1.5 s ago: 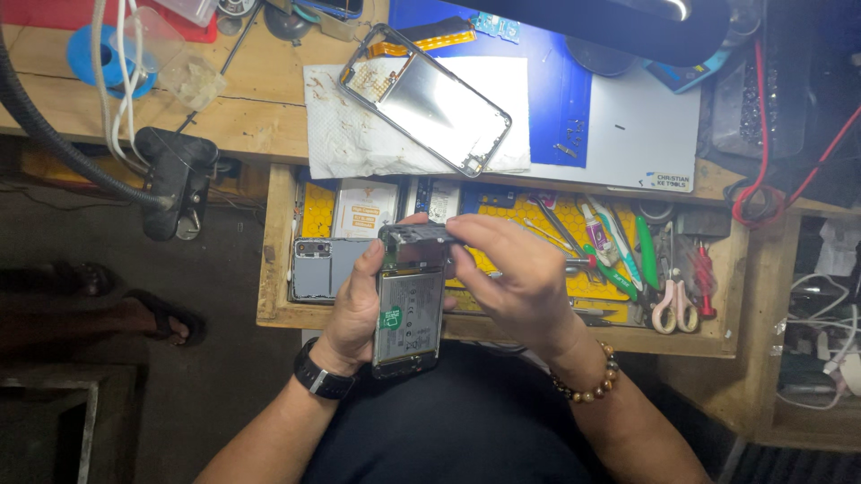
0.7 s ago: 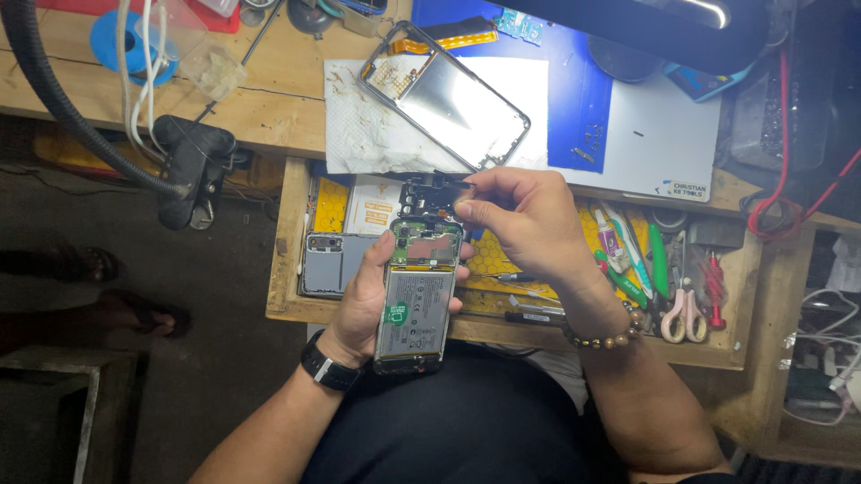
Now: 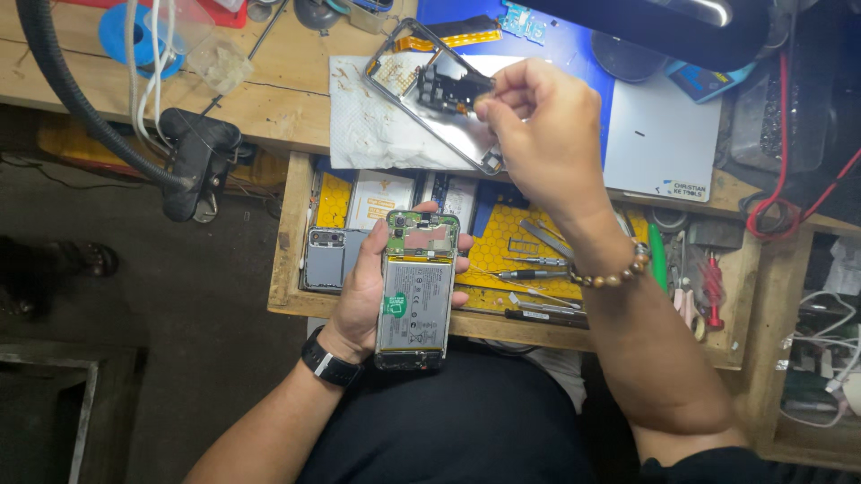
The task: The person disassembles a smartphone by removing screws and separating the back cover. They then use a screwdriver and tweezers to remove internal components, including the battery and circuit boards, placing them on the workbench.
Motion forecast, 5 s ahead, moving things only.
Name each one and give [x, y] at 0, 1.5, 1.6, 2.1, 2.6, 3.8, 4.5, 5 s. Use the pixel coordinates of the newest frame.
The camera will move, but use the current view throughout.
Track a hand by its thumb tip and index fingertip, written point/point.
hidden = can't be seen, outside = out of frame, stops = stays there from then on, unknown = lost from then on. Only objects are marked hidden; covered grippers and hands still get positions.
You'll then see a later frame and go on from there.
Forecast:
opened smartphone with exposed battery: [417, 290] [431, 293] [430, 293] [429, 295] [428, 295] [439, 304] stops
left hand: [377, 218]/[435, 203] [393, 228]/[444, 213] [394, 228]/[444, 213] [394, 227]/[449, 216] [398, 228]/[451, 216] [443, 274]/[458, 251] [446, 277]/[461, 257] [456, 275]/[464, 255]
right hand: [482, 104]/[491, 96] [446, 267]/[452, 255] [445, 267]/[454, 258] [431, 271]/[431, 256] [432, 277]/[437, 263] [471, 284]/[476, 272] [469, 290]/[478, 274] [480, 298]/[478, 284]

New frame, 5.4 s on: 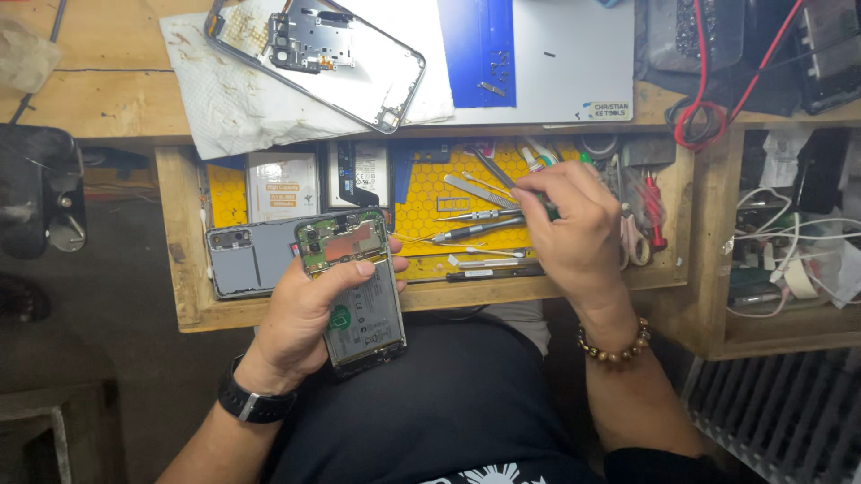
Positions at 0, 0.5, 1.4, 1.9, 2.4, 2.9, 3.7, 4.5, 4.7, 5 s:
opened smartphone with exposed battery: [351, 292] [346, 293] [349, 295] [350, 297] [352, 298] [352, 295] [356, 300] [353, 292] [340, 283] [329, 278]
curved metal tweezers: [484, 215] [487, 234] [464, 238] [460, 250] [450, 264] [458, 226] [471, 227] [474, 224] stops
left hand: [364, 262]/[384, 234] [356, 253]/[376, 232] [355, 255]/[372, 220] [357, 257]/[374, 227] [361, 256]/[378, 230] [361, 256]/[377, 227] [366, 262]/[384, 234] [363, 253]/[378, 222] [350, 242]/[367, 210] [336, 234]/[355, 206]
right hand: [520, 189]/[523, 181] [489, 206]/[498, 197] [444, 243]/[451, 227] [422, 250]/[432, 238] [405, 259]/[418, 248] [446, 229]/[441, 224] [462, 210]/[450, 230] [480, 239]/[480, 224] [501, 246]/[505, 229] [505, 243]/[510, 230]

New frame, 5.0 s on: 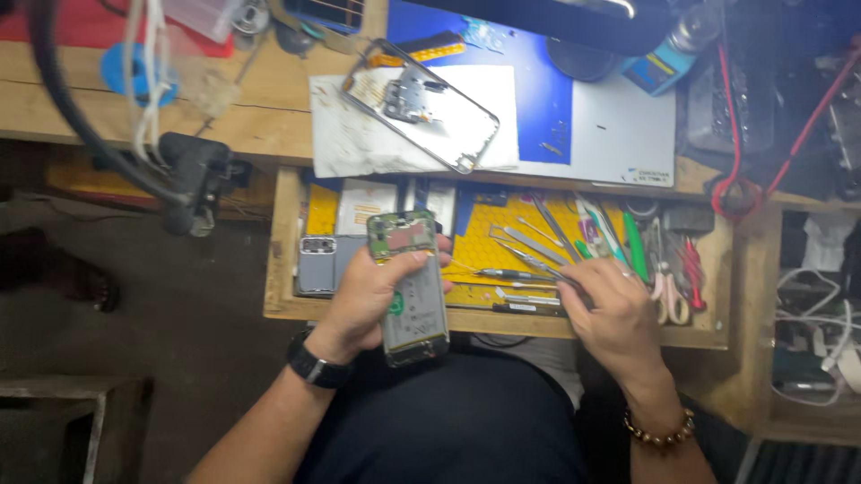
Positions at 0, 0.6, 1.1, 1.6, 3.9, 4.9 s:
opened smartphone with exposed battery: [409, 288] [400, 289] [383, 298] [380, 301] [375, 304] [444, 323]
left hand: [423, 251]/[439, 233] [411, 256]/[431, 236] [394, 269]/[421, 239] [386, 277]/[420, 251] [386, 277]/[410, 243] [462, 290]/[476, 277]
right hand: [560, 284]/[566, 272] [562, 268]/[563, 255] [361, 13]/outside outside outside [486, 296]/[511, 279]

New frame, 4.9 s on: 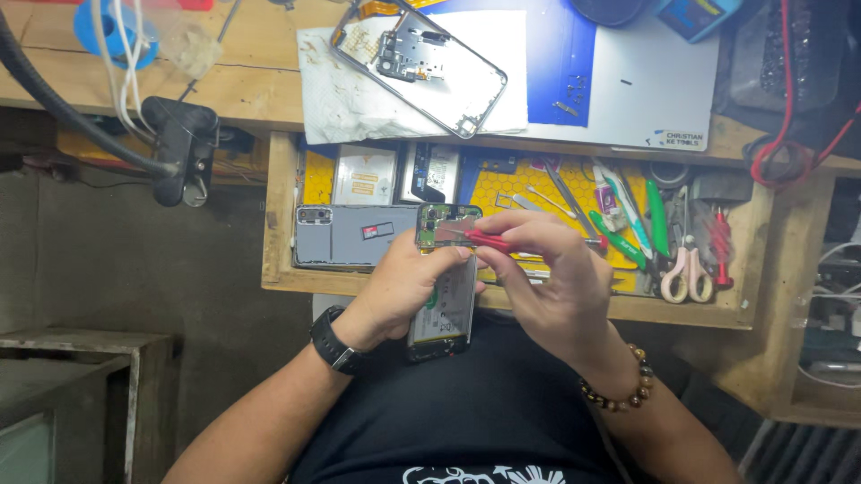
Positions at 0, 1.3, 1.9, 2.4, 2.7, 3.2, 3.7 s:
red precision screwdriver: [518, 242] [453, 229] [454, 229] [449, 229] stops
right hand: [485, 254]/[512, 233] [455, 254]/[449, 231] [446, 247]/[455, 234] [464, 256]/[454, 231] [463, 257]/[452, 228] [467, 258]/[449, 228] [458, 256]/[448, 226]

